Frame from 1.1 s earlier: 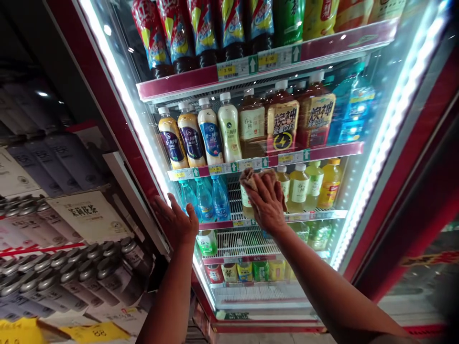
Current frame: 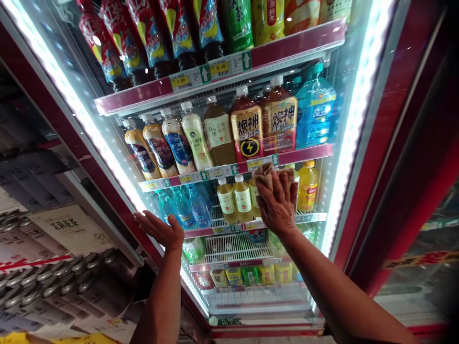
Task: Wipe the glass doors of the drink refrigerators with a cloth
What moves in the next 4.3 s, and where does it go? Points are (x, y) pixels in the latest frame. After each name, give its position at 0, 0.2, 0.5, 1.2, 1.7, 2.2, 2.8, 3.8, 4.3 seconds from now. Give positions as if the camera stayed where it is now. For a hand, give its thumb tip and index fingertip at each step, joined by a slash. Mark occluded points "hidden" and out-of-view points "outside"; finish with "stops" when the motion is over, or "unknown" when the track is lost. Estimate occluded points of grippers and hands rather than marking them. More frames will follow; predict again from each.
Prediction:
brown cloth: (273, 180) (266, 178) (287, 181) (325, 161) (361, 149) (383, 147) (374, 134) (322, 149) (299, 154)
left hand: (170, 215)/(143, 209) (170, 215)/(143, 209) (170, 216)/(144, 210) (171, 217)/(145, 215) (180, 214)/(158, 206) (203, 208)/(180, 197) (203, 209)/(182, 198) (202, 211)/(188, 197) (203, 213)/(190, 198)
right hand: (255, 198)/(255, 182) (253, 197)/(254, 180) (270, 200)/(273, 184) (297, 186)/(304, 165) (325, 178)/(337, 154) (339, 175)/(358, 150) (336, 164)/(348, 139) (288, 177)/(303, 152) (267, 181)/(281, 156)

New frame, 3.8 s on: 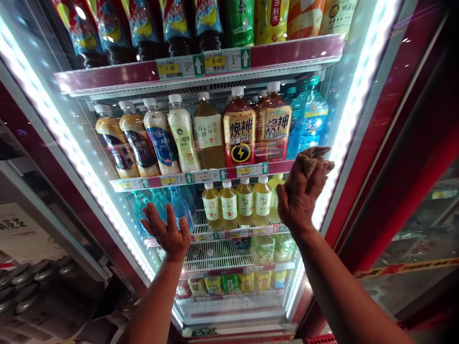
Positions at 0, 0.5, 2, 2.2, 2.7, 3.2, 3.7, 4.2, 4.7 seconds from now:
brown cloth: (313, 162) (291, 166) (223, 177) (201, 182) (188, 185) (167, 188) (147, 189) (137, 192) (123, 194)
left hand: (183, 218)/(168, 202) (184, 219)/(170, 203) (182, 224)/(167, 210) (180, 225)/(167, 211) (171, 228)/(163, 213) (148, 226)/(126, 213) (145, 233)/(124, 217) (143, 236)/(119, 221) (140, 245)/(118, 227)
right hand: (277, 187)/(295, 163) (256, 190)/(273, 166) (206, 195)/(203, 175) (194, 205)/(182, 188) (184, 207)/(167, 191) (162, 209)/(145, 194) (142, 209)/(124, 191) (132, 213)/(117, 196) (119, 215)/(101, 200)

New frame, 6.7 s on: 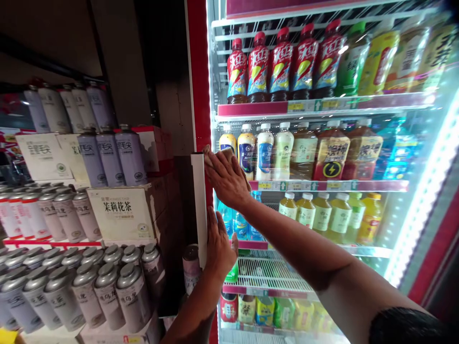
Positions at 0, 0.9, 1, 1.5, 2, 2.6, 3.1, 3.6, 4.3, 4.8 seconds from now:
brown cloth: (221, 162) (236, 171) (244, 163) (268, 159) (280, 165) (301, 170) (326, 169) (361, 166) (389, 178) (416, 185)
left hand: (232, 232)/(219, 211) (247, 214)/(225, 188) (246, 202)/(223, 174) (247, 188)/(227, 163) (242, 184)/(233, 166) (251, 184)/(244, 167) (295, 192)/(294, 170) (295, 192)/(294, 172) (292, 193)/(291, 173) (293, 195)/(288, 175)
right hand: (211, 178)/(201, 162) (229, 184)/(218, 168) (233, 178)/(225, 161) (254, 178)/(249, 158) (267, 184)/(264, 163) (286, 187)/(284, 168) (307, 187)/(314, 165) (335, 183)/(352, 160) (362, 194)/(384, 173) (381, 200)/(406, 180)

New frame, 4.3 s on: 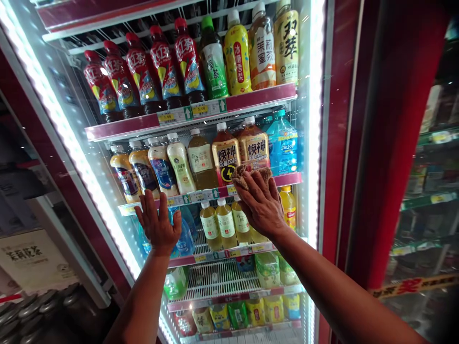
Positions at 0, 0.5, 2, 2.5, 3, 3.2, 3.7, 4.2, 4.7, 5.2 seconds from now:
brown cloth: (252, 182) (279, 184) (331, 151) (327, 145) (320, 134) (322, 126) (298, 127) (273, 137) (252, 143) (227, 151)
left hand: (179, 210)/(163, 193) (178, 213)/(163, 195) (179, 214)/(163, 196) (178, 213)/(164, 198) (177, 213)/(164, 199) (178, 214)/(163, 199) (178, 214)/(163, 200) (178, 216)/(162, 201) (176, 217)/(159, 203) (175, 219)/(159, 204)
right hand: (241, 200)/(238, 181) (261, 201)/(262, 183) (309, 173)/(317, 149) (306, 170)/(310, 144) (302, 160)/(302, 136) (296, 153)/(304, 125) (275, 154)/(286, 125) (252, 163)/(263, 133) (237, 168)/(243, 139) (215, 177)/(217, 150)

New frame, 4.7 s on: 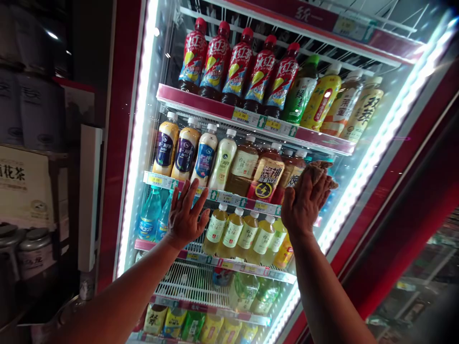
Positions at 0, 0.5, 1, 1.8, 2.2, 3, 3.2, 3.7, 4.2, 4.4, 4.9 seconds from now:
brown cloth: (317, 177) (293, 173) (289, 178) (253, 188) (237, 180) (216, 169) (197, 168) (178, 164) (155, 158) (158, 152) (137, 140)
left hand: (207, 209)/(209, 190) (206, 210)/(209, 191) (202, 210)/(207, 193) (183, 190)/(175, 165) (180, 193)/(172, 166) (172, 197)/(173, 173) (169, 196)/(171, 171) (161, 196)/(146, 164) (157, 203)/(117, 168) (157, 207)/(117, 169) (135, 206)/(127, 179)
right hand: (286, 190)/(308, 169) (263, 189)/(282, 167) (261, 189)/(282, 168) (229, 199)/(242, 178) (213, 197)/(225, 175) (195, 180)/(210, 159) (181, 186)/(188, 162) (164, 183)/(166, 158) (144, 178)/(141, 152) (143, 172)/(142, 148) (124, 163)/(117, 141)

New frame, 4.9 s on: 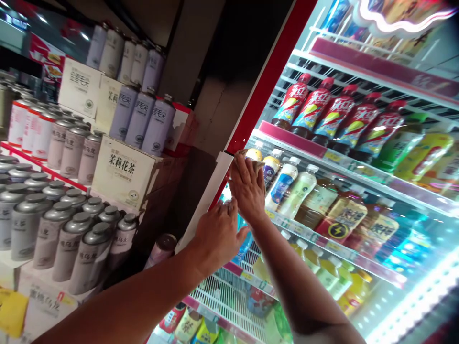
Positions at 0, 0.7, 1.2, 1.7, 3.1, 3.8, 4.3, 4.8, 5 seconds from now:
brown cloth: (247, 166) (244, 151) (245, 152) (268, 168) (350, 198) (409, 213) (437, 224) outside outside
left hand: (245, 223)/(237, 197) (244, 198)/(242, 165) (262, 208)/(253, 164) (261, 196)/(251, 159) (269, 189)/(269, 166) (311, 208)/(316, 182) (312, 210)/(314, 182) (306, 207)/(312, 182) (308, 209)/(312, 182)
right hand: (231, 182)/(230, 163) (232, 164)/(227, 145) (235, 168)/(230, 148) (251, 180)/(254, 159) (319, 208)/(333, 187) (362, 220)/(384, 200) (380, 228)/(411, 211) (403, 241)/(437, 224) (403, 246)/(437, 228)

